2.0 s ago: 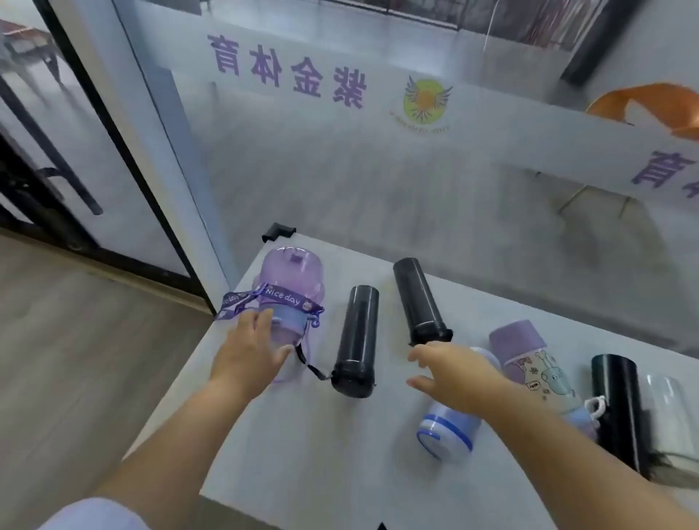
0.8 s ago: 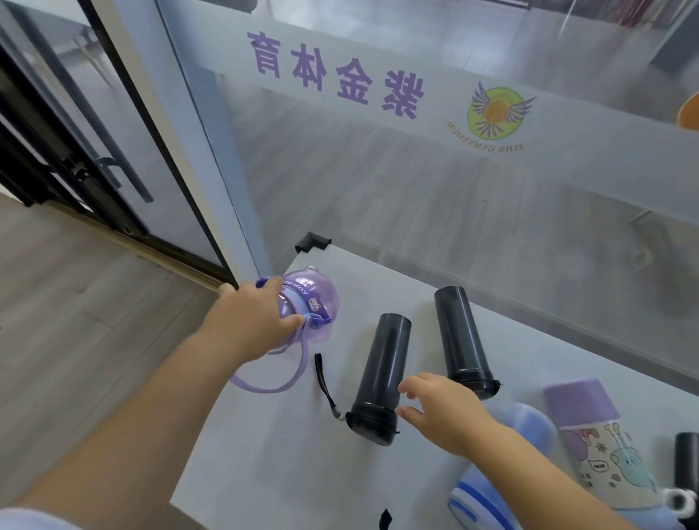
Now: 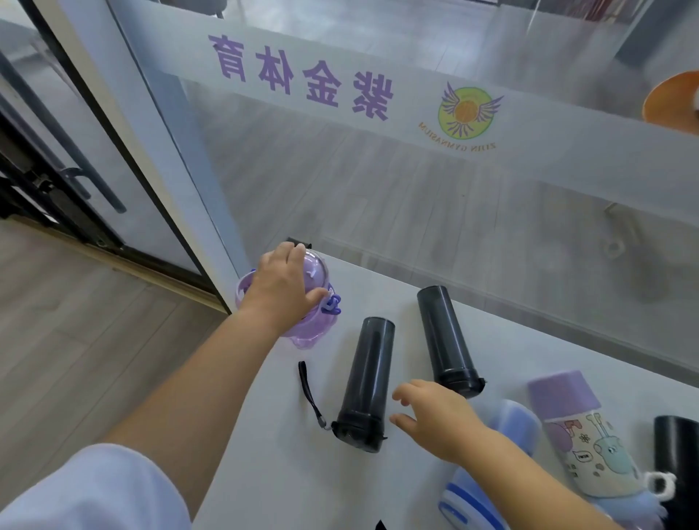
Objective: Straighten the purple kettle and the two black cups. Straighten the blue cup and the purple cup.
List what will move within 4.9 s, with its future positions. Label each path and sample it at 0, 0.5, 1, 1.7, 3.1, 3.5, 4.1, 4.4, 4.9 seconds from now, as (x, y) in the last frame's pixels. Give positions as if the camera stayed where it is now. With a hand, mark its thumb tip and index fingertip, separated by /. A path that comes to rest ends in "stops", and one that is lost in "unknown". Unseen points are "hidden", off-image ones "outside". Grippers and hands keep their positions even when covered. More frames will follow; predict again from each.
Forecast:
translucent purple kettle with strap: (304, 301) (293, 288) stops
smoky black cup with wrist strap: (367, 384) (367, 384) (372, 369) (380, 345) (388, 391) (370, 377) stops
smoky black cup: (448, 341) (448, 341) (445, 337) (451, 337) (469, 331) stops
pale blue cup with blue-rimmed white lid: (486, 472) (486, 472) (486, 472) (486, 472) (486, 472) (486, 472) (502, 467) (502, 456) (501, 438)
purple cartoon-print cup: (592, 448) (592, 448) (592, 448) (592, 448) (592, 448) (592, 448) (590, 441) (590, 437) (607, 435)
left hand: (327, 287)/(299, 243) (361, 319)/(355, 315) (392, 430)/(363, 359) (386, 370)/(367, 320) (446, 407)/(436, 380) (496, 492)/(485, 455) outside/(492, 470) outside/(486, 457) (567, 490)/(527, 412)
right hand: (386, 409)/(387, 387) (421, 395)/(422, 378) (439, 384)/(467, 353) (450, 382)/(476, 351) (533, 363)/(542, 336) (597, 494)/(608, 468) (597, 514)/(649, 467) (600, 504)/(653, 468) (636, 503)/(664, 463)

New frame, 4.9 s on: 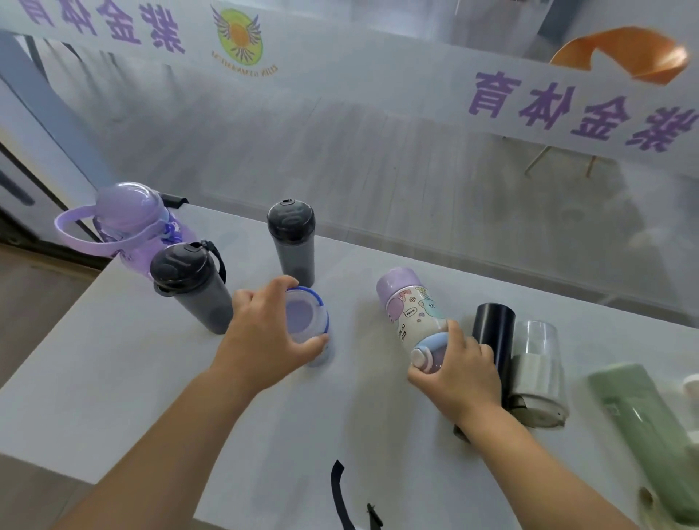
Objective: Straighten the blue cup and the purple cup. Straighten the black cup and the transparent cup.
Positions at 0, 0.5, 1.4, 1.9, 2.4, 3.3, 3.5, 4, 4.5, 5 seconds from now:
pale blue cup with blue-rimmed white lid: (308, 322) (311, 329) (310, 342) (299, 339) stops
purple cartoon-print cup: (415, 318) (404, 307) (413, 298) stops
tall black thermos cup: (490, 350) (490, 350) (490, 350) (490, 350) (490, 350) (483, 374) (487, 369) (497, 388) (490, 386) (485, 387)
transparent cup with cream sleeve: (537, 375) (537, 375) (537, 375) (537, 375) (537, 375) (554, 385) (569, 388) (558, 368) (533, 358) (551, 363)
left hand: (325, 337)/(297, 283) (329, 347)/(311, 286) (337, 337)/(327, 298) (401, 446)/(393, 407) (491, 440)/(458, 395) (476, 428)/(458, 381) (485, 409)/(473, 358) (541, 400)/(544, 350) (566, 401)/(529, 342) (554, 394)/(528, 343)
right hand: (416, 358)/(447, 327) (399, 286)/(420, 258) (447, 308)/(463, 264) (525, 490)/(542, 448) (559, 419)/(583, 410) (564, 422)/(580, 380) (582, 427)/(601, 385) (572, 380)/(592, 344) (541, 375)/(540, 314) (583, 376)/(584, 325)

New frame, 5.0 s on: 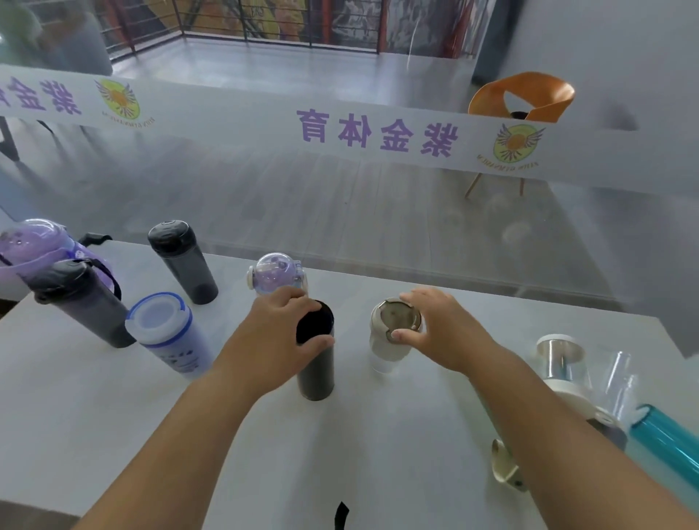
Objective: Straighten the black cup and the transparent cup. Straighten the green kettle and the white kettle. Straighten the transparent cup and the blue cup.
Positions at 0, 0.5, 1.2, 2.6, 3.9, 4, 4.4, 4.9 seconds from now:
translucent green kettle: (495, 388) (495, 388) (495, 388) (527, 346) (485, 327) stops
small clear kettle with white lid: (562, 372) (562, 372) (562, 372) (552, 355) (556, 343) stops
transparent cup with gray lid: (615, 399) (615, 399) (615, 399) (615, 399) (615, 399) (615, 399) (615, 399) (632, 402)
left hand: (333, 336)/(323, 302) (404, 440)/(396, 409) (510, 439)/(529, 407) (522, 373)/(507, 315) (462, 371)/(448, 339) (461, 378)/(445, 355) (517, 422)/(490, 401) (655, 451)/(601, 402)
right hand: (390, 330)/(397, 292) (487, 460)/(498, 424) (622, 441)/(624, 418) (566, 385)/(537, 349) (580, 345)/(584, 345) (592, 347)/(596, 345) (671, 409)/(668, 403) outside

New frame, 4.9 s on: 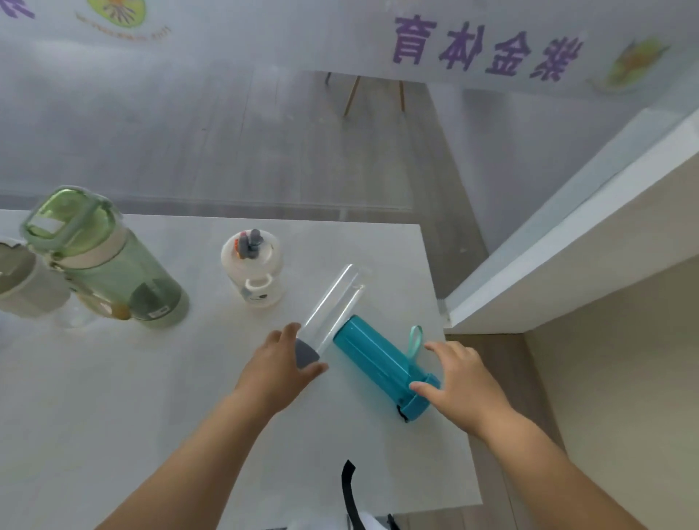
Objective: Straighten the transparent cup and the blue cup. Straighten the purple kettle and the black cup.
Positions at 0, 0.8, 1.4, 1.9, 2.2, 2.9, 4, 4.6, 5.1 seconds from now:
transparent cup with gray lid: (330, 315) (322, 324) (332, 324) (330, 329) (331, 330) (320, 342) hidden hidden hidden
teal blue cup with strap: (384, 366) (402, 357) (421, 313) (422, 314) (421, 317) (415, 335) hidden hidden hidden
left hand: (327, 360)/(299, 320) (333, 341)/(302, 306) (344, 338)/(327, 289) (345, 347)/(324, 290) (347, 350)/(322, 290) (196, 374)/(181, 337) outside outside outside
right hand: (409, 380)/(423, 339) (417, 394)/(427, 353) (410, 309)/(424, 259) (410, 317)/(417, 266) (406, 320)/(413, 266) (324, 285)/(323, 222) outside outside outside

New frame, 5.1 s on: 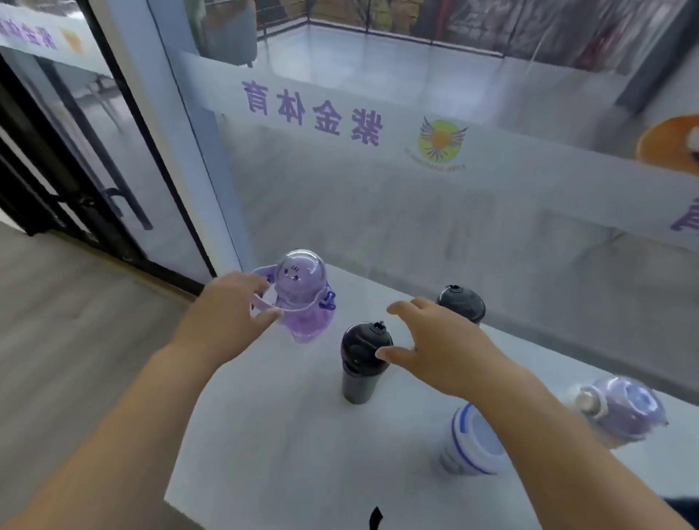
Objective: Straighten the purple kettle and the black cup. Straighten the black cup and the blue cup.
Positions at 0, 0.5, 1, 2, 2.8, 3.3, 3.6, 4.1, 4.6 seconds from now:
translucent purple kettle with strap: (303, 295) (305, 296) (318, 285) (337, 265) (323, 265) stops
smoky black cup with wrist strap: (364, 361) (355, 361) (367, 316) (386, 278) (390, 272) stops
smoky black cup: (460, 306) (460, 306) (460, 306) (460, 306) (460, 306) (460, 306) (451, 328) (453, 330) (461, 312)
pale blue cup with blue-rimmed white lid: (475, 440) (475, 440) (475, 440) (475, 440) (475, 440) (475, 440) (465, 437) (497, 404) (521, 336)
left hand: (280, 314)/(269, 296) (310, 293)/(311, 246) (322, 277)/(318, 232) (341, 252)/(335, 210) (362, 253)/(357, 241) (455, 330)/(460, 291) (463, 337)/(472, 292) (478, 332)/(472, 296) (476, 308)/(480, 272)
right hand: (375, 345)/(384, 301) (331, 350)/(356, 323) (352, 305)/(370, 284) (370, 255)/(389, 235) (451, 263)/(461, 245) (490, 394)/(502, 354) (464, 432)/(478, 387) (498, 409)/(516, 385) (530, 322)/(544, 308)

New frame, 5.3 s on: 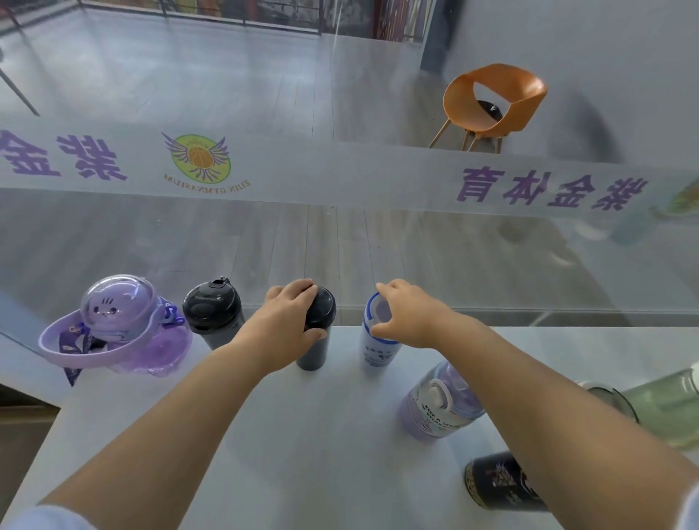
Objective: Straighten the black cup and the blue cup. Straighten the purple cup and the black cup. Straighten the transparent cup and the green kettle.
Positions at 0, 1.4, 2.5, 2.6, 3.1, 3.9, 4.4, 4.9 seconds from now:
purple cartoon-print cup: (441, 401) (470, 424) (483, 349) (484, 345) (481, 337) (488, 342) (480, 331) (480, 331)
tall black thermos cup: (505, 482) outside (573, 348) (570, 343) (563, 340) stops
transparent cup with cream sleeve: (607, 400) (607, 400) (607, 400) (607, 400) (607, 400) (607, 400) (607, 400) (616, 418)
translucent green kettle: (666, 409) (666, 409) (666, 409) (666, 409) (666, 409) (666, 409) (666, 409) (692, 411)
left hand: (326, 326)/(317, 281) (479, 419)/(494, 355) (498, 336)/(485, 292) (502, 328)/(487, 289) (497, 327)/(488, 285) (519, 326)/(503, 297) (611, 388)/(590, 354) (660, 448)/(635, 369)
right hand: (371, 325)/(377, 289) (555, 495)/(552, 418) (557, 334)/(555, 306) (556, 329)/(553, 302) (560, 329)/(550, 302) (604, 308)/(588, 270) outside outside

